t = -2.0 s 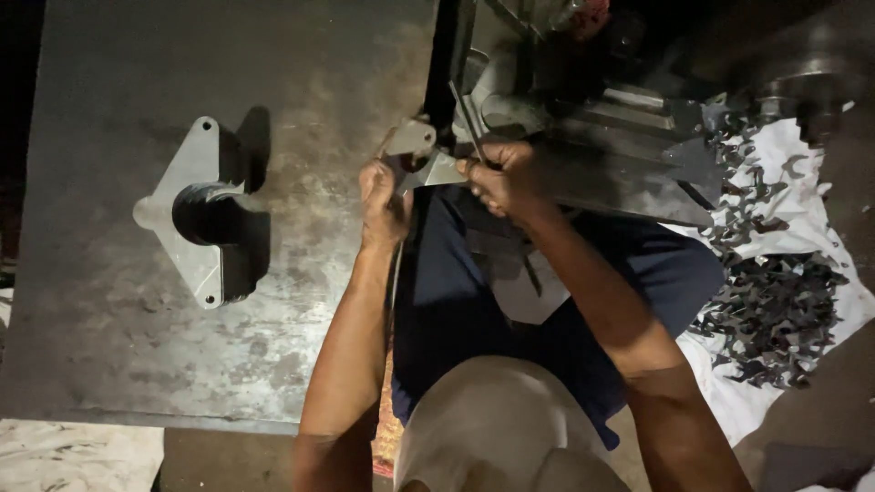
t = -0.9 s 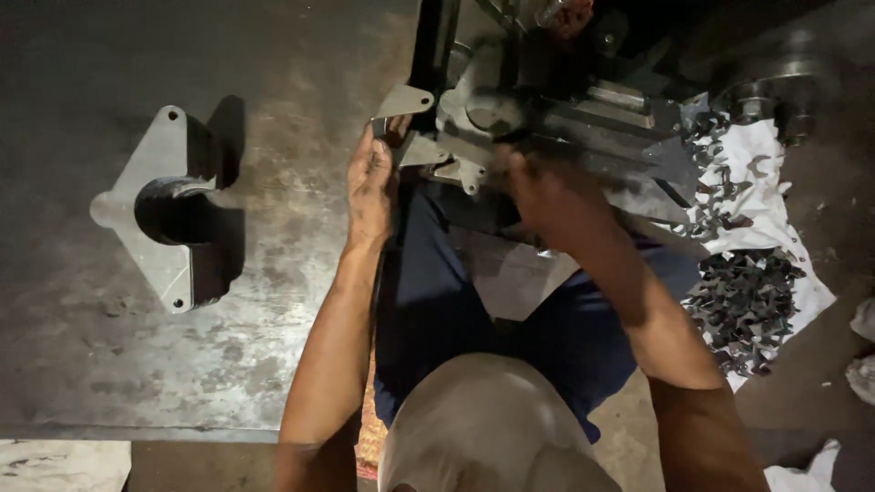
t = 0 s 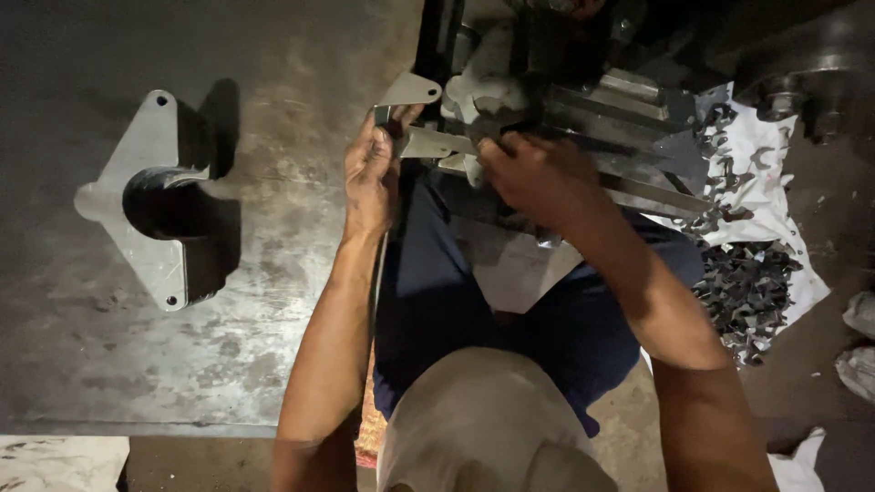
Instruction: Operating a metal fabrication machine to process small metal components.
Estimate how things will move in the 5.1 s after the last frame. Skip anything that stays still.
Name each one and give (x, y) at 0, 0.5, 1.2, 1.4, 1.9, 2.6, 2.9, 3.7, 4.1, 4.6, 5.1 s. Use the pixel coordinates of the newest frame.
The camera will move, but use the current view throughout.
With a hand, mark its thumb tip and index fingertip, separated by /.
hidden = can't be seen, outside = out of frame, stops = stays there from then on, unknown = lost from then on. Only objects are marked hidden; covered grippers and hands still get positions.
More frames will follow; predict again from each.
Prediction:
bent U-shaped metal bracket: (399, 113) (401, 109) (408, 102) stops
left hand: (381, 130)/(399, 92) (381, 126)/(403, 86) (391, 114)/(415, 92) (396, 117)/(418, 89) stops
right hand: (492, 166)/(486, 145) (481, 163)/(484, 147) (478, 161)/(488, 137) (475, 159)/(488, 136) (475, 159)/(491, 136) (475, 159)/(492, 137) (475, 158)/(490, 138) (473, 158)/(489, 139) (472, 162)/(490, 142) stops

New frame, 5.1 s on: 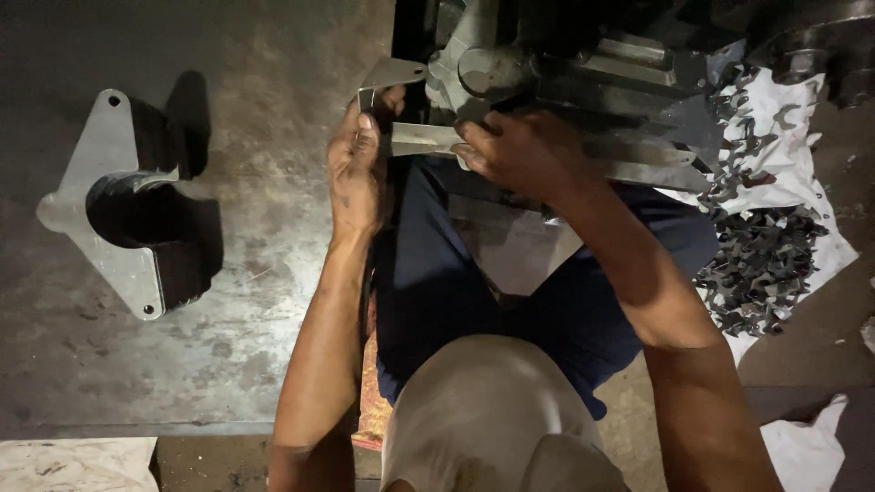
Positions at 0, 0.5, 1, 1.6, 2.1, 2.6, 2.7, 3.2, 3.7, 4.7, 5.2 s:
bent U-shaped metal bracket: (381, 97) (381, 98) (384, 98) (387, 101) (386, 103) (386, 102) (385, 101) (381, 101) (383, 102) (382, 98) (405, 192)
steel ruler: (543, 145) (542, 148) (544, 148) (543, 151) (544, 154) (543, 153) (544, 152) (539, 152) (541, 153) (542, 155) (495, 148)
left hand: (366, 115)/(389, 83) (366, 115)/(391, 88) (370, 116)/(395, 88) (370, 124)/(395, 90) (371, 125)/(389, 85) (368, 121)/(388, 86) (369, 123)/(392, 88) (364, 119)/(391, 90) (367, 119)/(391, 90) (366, 115)/(390, 85) (400, 148)/(433, 161)

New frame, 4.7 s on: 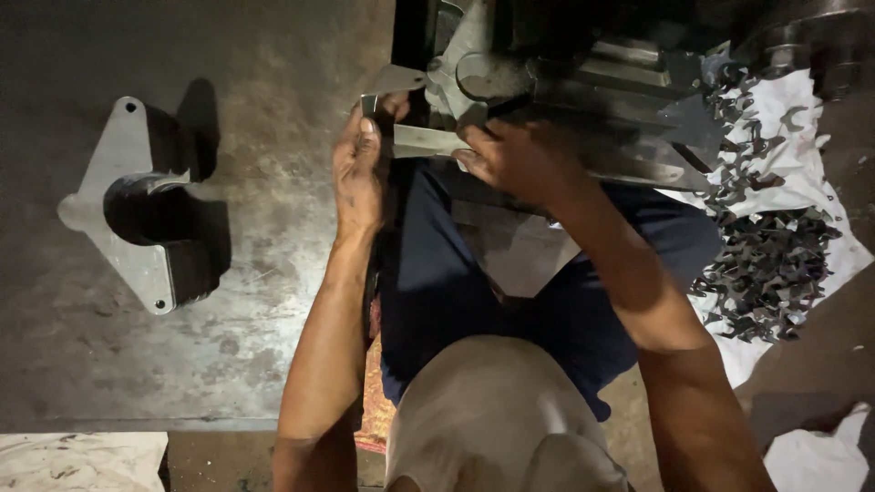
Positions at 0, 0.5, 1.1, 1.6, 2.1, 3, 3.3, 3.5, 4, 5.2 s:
bent U-shaped metal bracket: (384, 100) (406, 191) (405, 160) (375, 159) (392, 173) (392, 167) (394, 162) stops
steel ruler: (540, 156) (494, 149) (455, 173) (508, 195) (536, 209) (535, 217) (538, 217) (539, 218) stops
left hand: (369, 116)/(392, 88) (401, 148)/(434, 161) (379, 160)/(377, 98) (329, 140)/(366, 126) (373, 151)/(396, 114) (370, 152)/(390, 165) (362, 138)/(395, 144) (370, 134)/(407, 109) (379, 128)/(409, 106) (367, 137)/(409, 108)
right hand: (462, 163)/(470, 137) (460, 159)/(471, 124) (427, 177)/(426, 176) (486, 212)/(486, 160) (479, 224)/(468, 167) (479, 223)/(457, 183) (482, 225)/(460, 185) (479, 223)/(459, 183) (474, 223)/(463, 189) (472, 224)/(460, 189)

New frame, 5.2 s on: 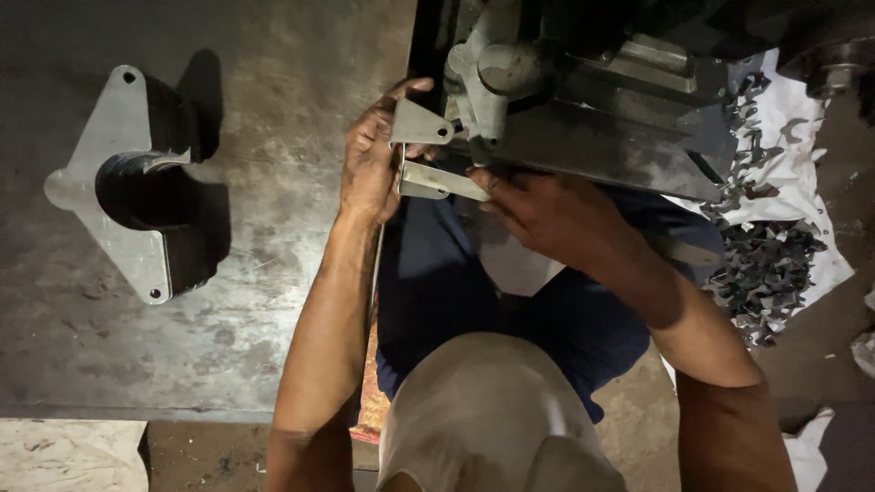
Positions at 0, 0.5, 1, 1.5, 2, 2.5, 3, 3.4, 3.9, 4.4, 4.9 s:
bent U-shaped metal bracket: (413, 141) (410, 147) (413, 150) (407, 134) (406, 118) hidden hidden hidden hidden hidden hidden
steel ruler: (561, 215) (551, 213) (551, 217) (586, 188) (505, 255) (485, 242) (579, 247) (349, 197) (141, 447) (138, 431) (66, 406)
left hand: (380, 115)/(424, 87) (381, 115)/(406, 127) (380, 123)/(416, 91) (376, 119)/(396, 120) (374, 109)/(373, 87) (507, 120)/(492, 70) (566, 236)/(579, 200) (391, 301)/(401, 291) (206, 481)/(241, 468) (189, 472)/(219, 459) (68, 427)/(75, 419)
right hand: (483, 213)/(474, 176) (486, 219)/(471, 176) (487, 222)/(474, 176) (527, 203)/(532, 167) (485, 269)/(482, 236) (474, 251)/(464, 234) (554, 235)/(540, 234) (374, 223)/(347, 180) (357, 236)/(342, 235) (362, 234)/(347, 234) (357, 245)/(347, 244)

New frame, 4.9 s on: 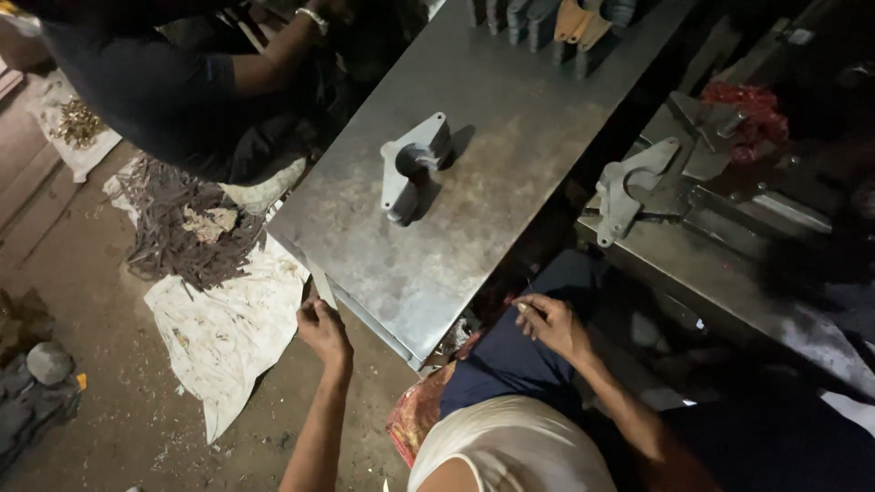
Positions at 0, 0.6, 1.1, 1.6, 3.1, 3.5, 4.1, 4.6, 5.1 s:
flat notched metal plate: (618, 184) (618, 184) (618, 184) (627, 174) (636, 168) (723, 215) (763, 183) (745, 184) (785, 217)
left hand: (317, 302)/(321, 301) (314, 269)/(303, 263) (521, 262)/(521, 248) (640, 163)/(615, 157) (630, 141)/(618, 138) (713, 193)/(702, 193) (716, 218)/(707, 222) (698, 229)/(694, 226) (763, 185)/(779, 183)
right hand: (522, 307)/(515, 303) (517, 314)/(511, 309) (557, 297)/(554, 287) (637, 288)/(681, 258) (609, 280)/(641, 249) (736, 258)/(693, 243) (775, 208)/(747, 217) (768, 205)/(745, 212) (856, 239)/(827, 210)

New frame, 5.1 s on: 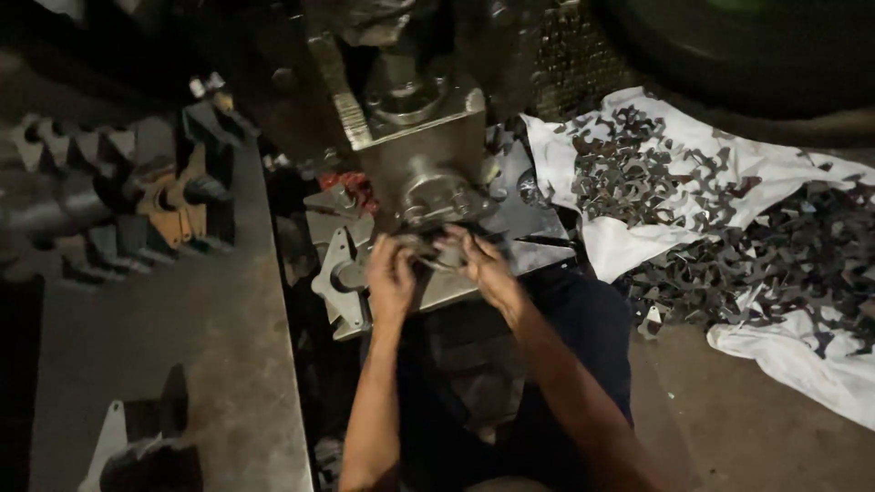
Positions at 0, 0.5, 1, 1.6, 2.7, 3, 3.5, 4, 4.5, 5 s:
flat notched metal plate: (432, 253) (438, 244) (447, 232) hidden hidden hidden hidden hidden hidden hidden
flat notched metal plate: (328, 283) (328, 283) (328, 283) (313, 293) (409, 263) (406, 259) (431, 239) (430, 246) (441, 239) hidden
left hand: (402, 250)/(406, 244) (446, 291)/(447, 283) (405, 299)/(399, 291) (314, 295)/(318, 298) (402, 261)/(402, 276) (422, 316)/(418, 316) (408, 247)/(408, 233) (434, 289)/(436, 279) (350, 318)/(331, 314) (329, 301)/(328, 308)
right hand: (467, 233)/(443, 229) (460, 262)/(445, 257) (467, 258)/(451, 253) (479, 237)/(466, 218) (430, 267)/(426, 280) (426, 266)/(422, 278) (463, 241)/(452, 238) (463, 276)/(445, 264) (467, 271)/(452, 262) (466, 259)/(472, 221)

